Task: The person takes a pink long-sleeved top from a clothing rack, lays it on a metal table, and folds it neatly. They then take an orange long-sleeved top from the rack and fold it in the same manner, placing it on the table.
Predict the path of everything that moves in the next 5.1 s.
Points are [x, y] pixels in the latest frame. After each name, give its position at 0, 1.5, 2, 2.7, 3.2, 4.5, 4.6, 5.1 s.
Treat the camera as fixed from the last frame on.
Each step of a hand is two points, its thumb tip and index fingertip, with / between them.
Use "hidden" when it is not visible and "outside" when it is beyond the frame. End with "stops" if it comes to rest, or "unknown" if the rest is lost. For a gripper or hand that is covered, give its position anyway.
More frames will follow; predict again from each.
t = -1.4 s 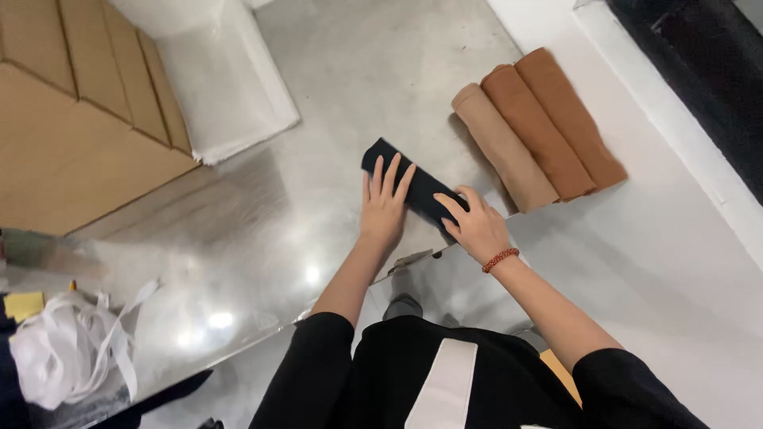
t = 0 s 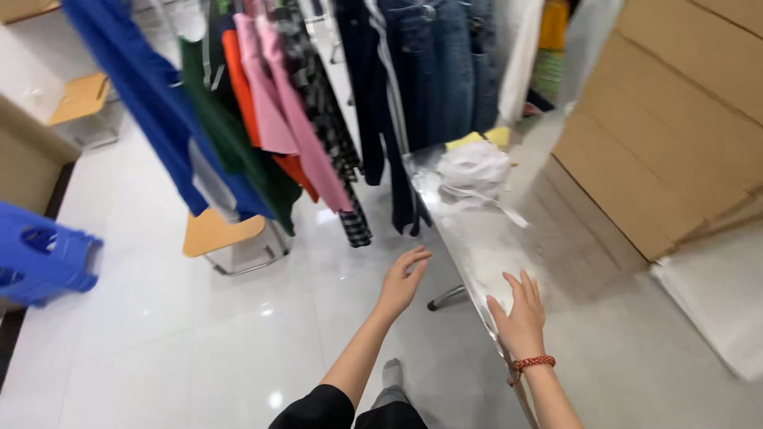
pink long-sleeved top with lace neckline: [312, 131] [270, 81] [253, 68] [241, 95] [237, 114] [314, 190] [336, 205] [362, 249]
grey metal hanger: hidden outside [260, 25] outside outside hidden hidden hidden
left hand: [424, 262]/[432, 255] [277, 41]/[268, 39] [258, 61]/[255, 66] [246, 62]/[247, 66] [246, 82]/[247, 87] [312, 186]/[313, 170] [320, 244]/[323, 215] [312, 294]/[320, 281]
right hand: [490, 299]/[504, 275] [263, 11]/[259, 9] [261, 12]/[246, 7] outside outside [325, 149]/[323, 152] [334, 151]/[331, 156] [384, 177]/[383, 180]

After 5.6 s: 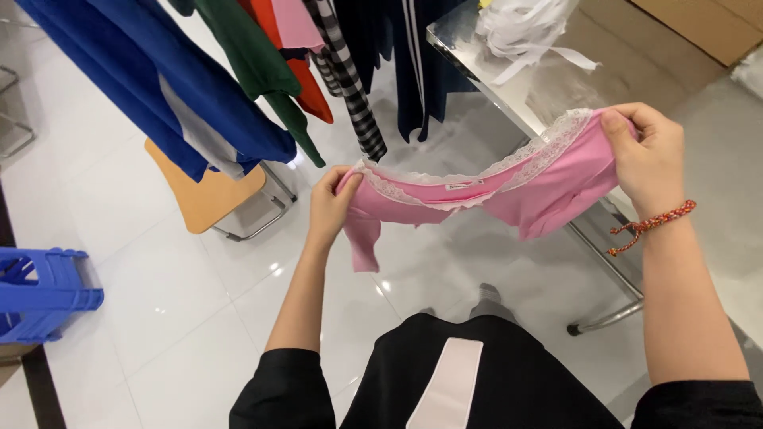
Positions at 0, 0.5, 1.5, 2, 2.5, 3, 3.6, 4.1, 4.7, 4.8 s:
pink long-sleeved top with lace neckline: [501, 193] [458, 235] [487, 246] [508, 228] [561, 219] [587, 217] [626, 196] [748, 218] outside outside
left hand: [358, 177]/[363, 179] [412, 169]/[414, 176] [501, 207]/[521, 205] [502, 184]/[512, 179] [539, 195]/[543, 186] [572, 175]/[579, 168] [537, 213]/[542, 212] [544, 227]/[548, 222] [544, 71]/[548, 61] [557, 60]/[559, 50]
right hand: [607, 114]/[598, 119] [555, 183]/[551, 188] [511, 210]/[538, 201] [527, 180]/[538, 169] [577, 178]/[575, 159] [595, 181]/[609, 164] [694, 143]/[696, 143] outside outside outside

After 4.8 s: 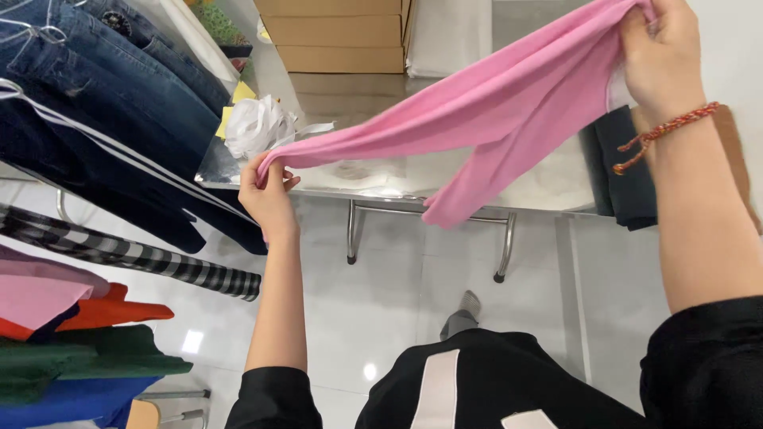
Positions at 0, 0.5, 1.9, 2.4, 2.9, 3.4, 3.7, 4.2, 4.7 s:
pink long-sleeved top with lace neckline: [519, 107] [585, 60] [548, 118] [548, 144] [546, 143] [548, 143] [555, 139] [556, 124] [554, 131]
left hand: [277, 161]/[273, 155] [322, 81]/[315, 77] [449, 49]/[444, 51] [442, 77]/[437, 80] [525, 127]/[527, 122] [526, 110]/[520, 108] [532, 81]/[530, 70] [551, 78]/[550, 81] [546, 74]/[540, 83]
right hand: [622, 19]/[609, 13] outside [511, 181]/[511, 181] [506, 223]/[504, 220] [576, 78]/[567, 73] [560, 83]/[555, 77] [563, 84]/[561, 82] [564, 55]/[561, 50] [587, 70]/[588, 63]

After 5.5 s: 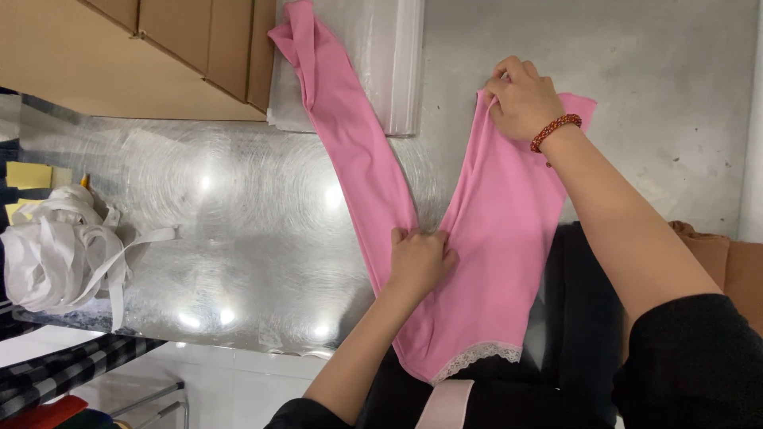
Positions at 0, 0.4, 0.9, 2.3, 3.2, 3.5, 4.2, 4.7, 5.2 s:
pink long-sleeved top with lace neckline: [495, 232] [487, 236] [489, 231] [483, 252] [477, 252] [477, 253] [473, 246] [483, 242] [448, 226]
left hand: [451, 251]/[439, 251] [445, 257]/[446, 242] [503, 363]/[519, 322] [316, 76]/[333, 47] [317, 122]/[326, 132] [302, 78]/[305, 87] [381, 0]/outside [452, 194]/[451, 181] [358, 265]/[355, 258]
right hand: [499, 103]/[492, 107] [529, 110]/[544, 82] [513, 147]/[534, 113] [387, 331]/[390, 303] [396, 323]/[397, 315] [399, 324]/[399, 317] [437, 324]/[433, 318] [429, 338]/[459, 321] [363, 331]/[391, 295]

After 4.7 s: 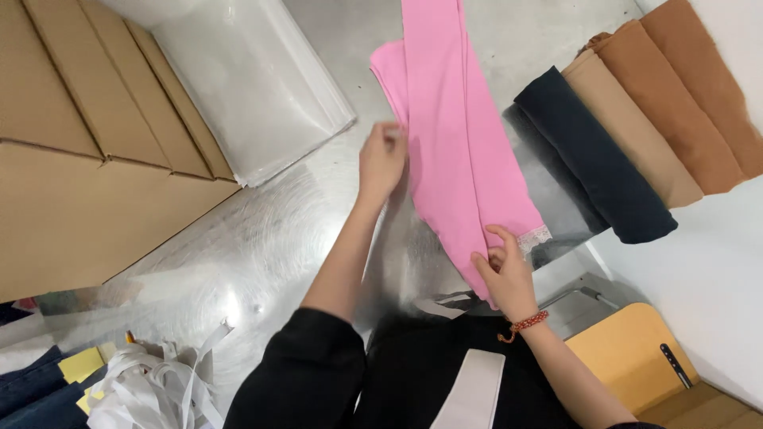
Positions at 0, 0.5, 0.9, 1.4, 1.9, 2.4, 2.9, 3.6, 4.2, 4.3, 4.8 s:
pink long-sleeved top with lace neckline: [459, 155] [425, 163] [355, 214] [351, 224] [351, 233] [349, 233] [351, 236] [346, 238] [355, 235] [358, 236] [383, 186]
left hand: [409, 135]/[402, 129] [382, 244]/[377, 244] [279, 296]/[255, 287] [356, 260]/[342, 236] [346, 268]/[337, 250] [343, 264]/[339, 262] [432, 215]/[418, 185] [295, 307]/[286, 307] [330, 326]/[331, 334] [330, 331]/[331, 341] [329, 286]/[304, 284]
right hand: [476, 259]/[489, 231] [421, 288]/[423, 249] [462, 163]/[467, 145] [466, 127]/[465, 119] [480, 142]/[489, 140] [475, 126]/[495, 101] [482, 113]/[493, 112] [333, 298]/[327, 274] [418, 186]/[411, 154] [425, 177]/[417, 146] [401, 200]/[388, 169]

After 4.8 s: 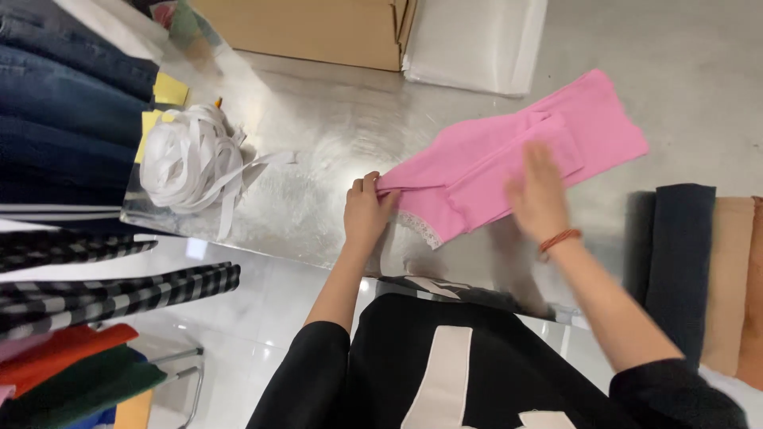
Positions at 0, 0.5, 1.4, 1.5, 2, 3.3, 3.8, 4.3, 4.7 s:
pink long-sleeved top with lace neckline: [507, 157] [513, 169] [519, 174] [523, 172] [524, 171] [524, 174] [520, 192] [523, 186] [513, 200]
left hand: [393, 195]/[376, 177] [376, 204]/[397, 185] [463, 203]/[462, 186] [467, 203]/[469, 184] [465, 211]/[465, 197] [453, 216]/[464, 199] [464, 209]/[466, 187] [472, 199]/[474, 180] [458, 218]/[467, 188]
right hand: [510, 179]/[522, 148] [452, 254]/[463, 228] [478, 269]/[492, 255] [472, 264]/[481, 247] [479, 256]/[486, 240] [480, 235]/[488, 221] [502, 230]/[519, 230] [480, 232]/[500, 215] [488, 227]/[501, 231]

